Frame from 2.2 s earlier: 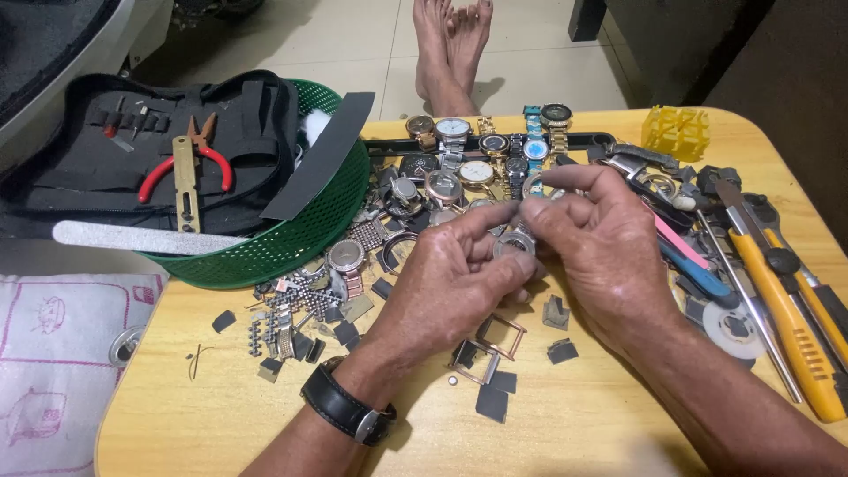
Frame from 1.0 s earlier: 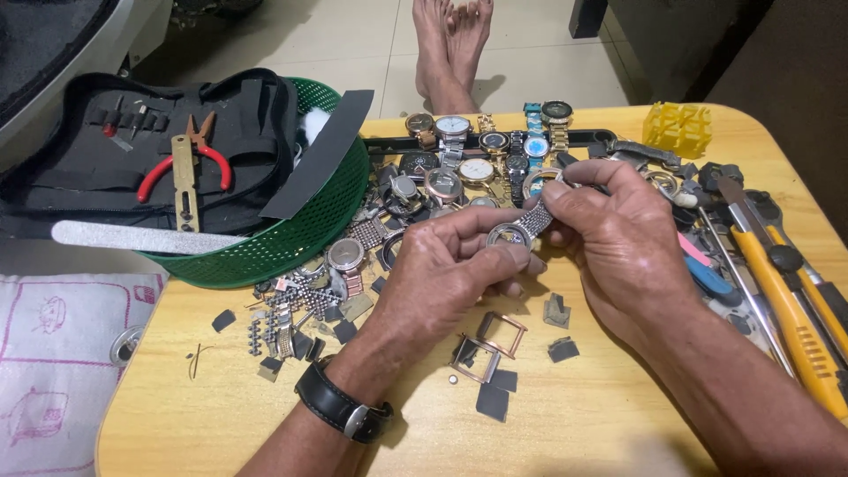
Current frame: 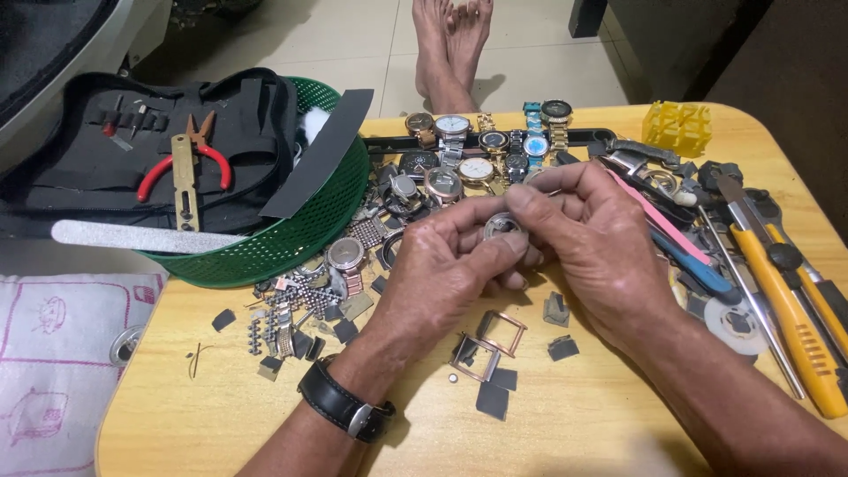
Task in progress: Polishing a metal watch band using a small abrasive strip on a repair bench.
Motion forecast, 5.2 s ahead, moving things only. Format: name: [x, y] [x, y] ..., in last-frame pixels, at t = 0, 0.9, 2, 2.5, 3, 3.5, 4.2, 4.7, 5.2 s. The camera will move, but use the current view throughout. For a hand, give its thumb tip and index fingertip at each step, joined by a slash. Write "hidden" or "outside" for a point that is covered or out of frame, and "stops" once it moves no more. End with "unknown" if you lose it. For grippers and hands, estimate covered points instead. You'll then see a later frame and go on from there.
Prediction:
empty watch case with silver link band: [505, 231] [507, 236] [510, 219] [501, 210] [513, 224] [523, 215] [514, 239] [507, 234] [505, 226]
small dark abrasive strip: hidden [516, 229] hidden hidden [510, 215] [532, 193] hidden hidden hidden
left hand: [515, 246]/[522, 204] [531, 259]/[527, 256] [490, 213]/[499, 226] [494, 230]/[502, 213] [509, 232]/[526, 229] [524, 245]/[528, 231] [530, 259]/[530, 271] [527, 252]/[534, 255] [521, 244]/[516, 269]
right hand: [527, 200]/[530, 182] [533, 214]/[526, 198] [532, 208]/[523, 226] [536, 209]/[530, 196] [525, 210]/[524, 189] [549, 186]/[539, 201] [518, 225]/[518, 224] [516, 213]/[513, 230] [525, 208]/[515, 219]

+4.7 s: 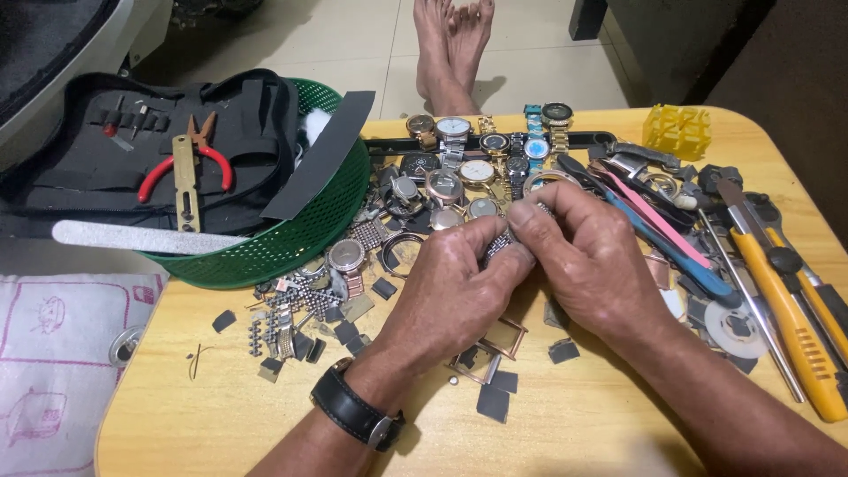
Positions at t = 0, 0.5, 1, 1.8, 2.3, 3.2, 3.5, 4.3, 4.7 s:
empty watch case with silver link band: [509, 236] [507, 228] [515, 229] [515, 236] [517, 233] [511, 215] [510, 214] [514, 230] [508, 231]
left hand: [529, 254]/[535, 257] [523, 246]/[518, 271] [518, 250]/[536, 239] [519, 256]/[532, 250] [518, 245]/[528, 253] [514, 230]/[524, 242] [512, 226]/[525, 215] [505, 246]/[519, 228] [511, 241]/[521, 231]
right hand: [518, 215]/[515, 232] [527, 210]/[517, 221] [537, 193]/[518, 226] [538, 208]/[545, 182] [542, 210]/[547, 180] [529, 210]/[517, 213] [523, 204]/[516, 229] [540, 214]/[538, 197] [524, 218]/[514, 216]

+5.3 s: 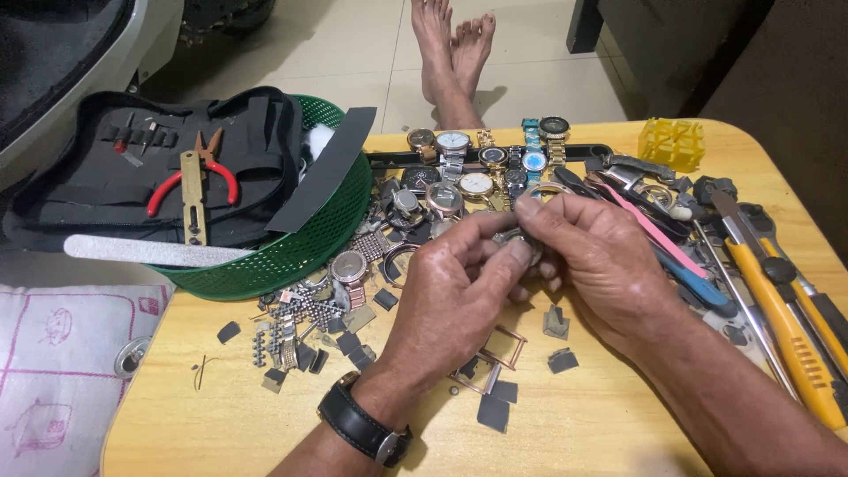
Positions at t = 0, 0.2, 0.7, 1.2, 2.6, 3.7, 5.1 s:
empty watch case with silver link band: [521, 244] [521, 240] [526, 243] [525, 246] [517, 240] [500, 231] [508, 252]
small dark abrasive strip: hidden hidden hidden hidden [530, 208] [508, 222] [511, 229]
left hand: [521, 257]/[522, 225] [514, 259]/[520, 238] [518, 264]/[524, 245] [518, 265]/[521, 242] [542, 266]/[521, 206] [489, 237]/[511, 256] [496, 239]/[504, 266]
right hand: [532, 213]/[536, 237] [534, 219]/[537, 232] [536, 205]/[544, 229] [537, 202]/[541, 231] [544, 202]/[526, 219] [525, 227]/[511, 204] [526, 238]/[513, 214]

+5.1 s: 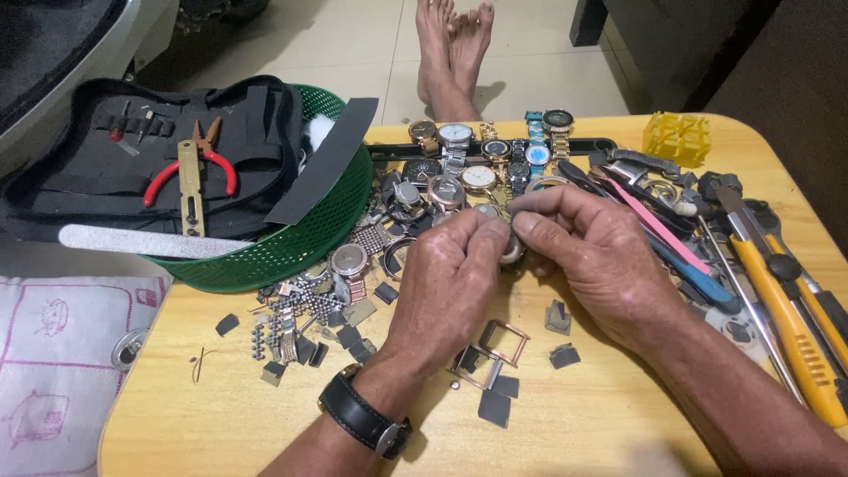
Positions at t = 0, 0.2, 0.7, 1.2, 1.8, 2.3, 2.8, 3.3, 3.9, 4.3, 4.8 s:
left hand: [499, 232]/[507, 260] [496, 226]/[503, 256] [513, 240]/[521, 263] [513, 241]/[518, 261] [498, 232]/[508, 258] [505, 241]/[511, 264] [504, 237]/[510, 259] [503, 235]/[515, 255] [511, 238]/[518, 260] stops
right hand: [529, 231]/[516, 208] [529, 229]/[520, 197] [534, 221]/[535, 186] [528, 231]/[535, 190] [531, 230]/[538, 185] [534, 222]/[539, 185] [536, 226]/[541, 181] [540, 224]/[545, 179] [537, 222]/[542, 183] stops

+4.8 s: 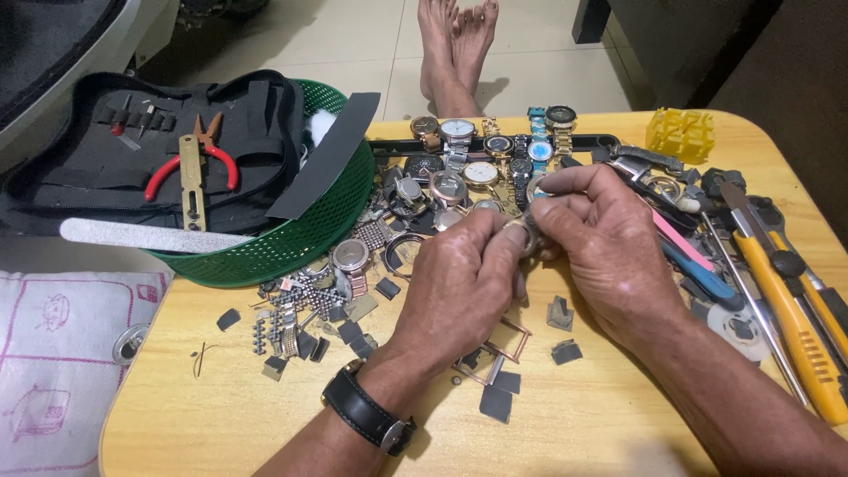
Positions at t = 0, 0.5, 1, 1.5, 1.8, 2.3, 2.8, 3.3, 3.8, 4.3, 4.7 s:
empty watch case with silver link band: [523, 236] [519, 234] [514, 222] [521, 233] [519, 227] [514, 220] [532, 231] [525, 234] [521, 233] [531, 227] [526, 217]
left hand: [516, 236]/[523, 256] [512, 232]/[519, 253] [505, 222]/[525, 202] [519, 237]/[529, 215] [519, 246]/[510, 210] [514, 238]/[515, 216] [521, 247]/[527, 216] [534, 253]/[536, 231] [528, 241]/[522, 239] [523, 262]/[516, 211] [505, 249]/[504, 203]
right hand: [542, 212]/[544, 181] [547, 204]/[547, 182] [533, 208]/[537, 180] [542, 211]/[547, 180] [546, 216]/[554, 174] [537, 220]/[531, 190] [541, 199]/[550, 178] [534, 215]/[538, 205] [534, 221]/[529, 201] [528, 237]/[518, 203] [537, 229]/[532, 176]

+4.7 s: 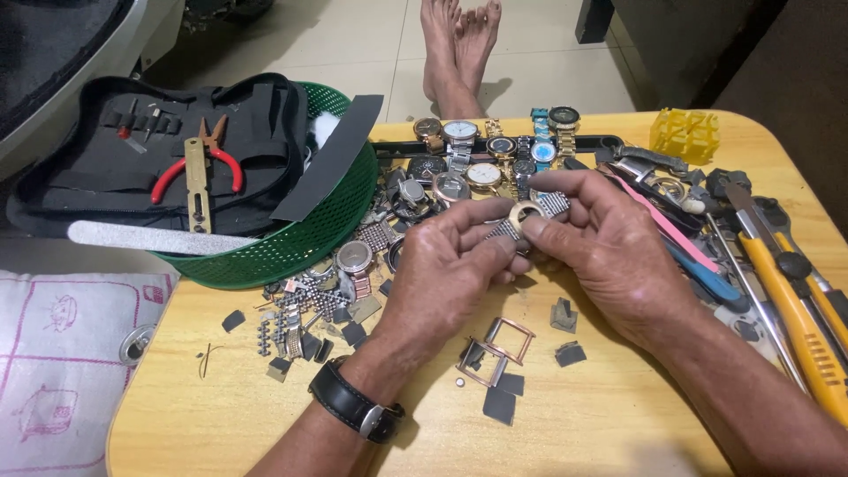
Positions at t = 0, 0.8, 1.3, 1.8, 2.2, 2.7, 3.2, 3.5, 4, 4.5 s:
left hand: [505, 249]/[504, 203] [515, 243]/[519, 209] [517, 249]/[515, 209] [523, 255]/[527, 230] [518, 255]/[525, 229] [517, 247]/[516, 217] [514, 246]/[515, 215] [508, 242]/[508, 209] [507, 238]/[507, 207] [518, 243]/[519, 213]
right hand: [537, 229]/[533, 176] [550, 210]/[551, 169] [557, 197]/[556, 175] [530, 224]/[527, 209] [531, 225]/[534, 185] [536, 228]/[529, 180] [532, 227]/[536, 185] [536, 224]/[538, 168] [546, 213]/[551, 164] [556, 191]/[558, 176]

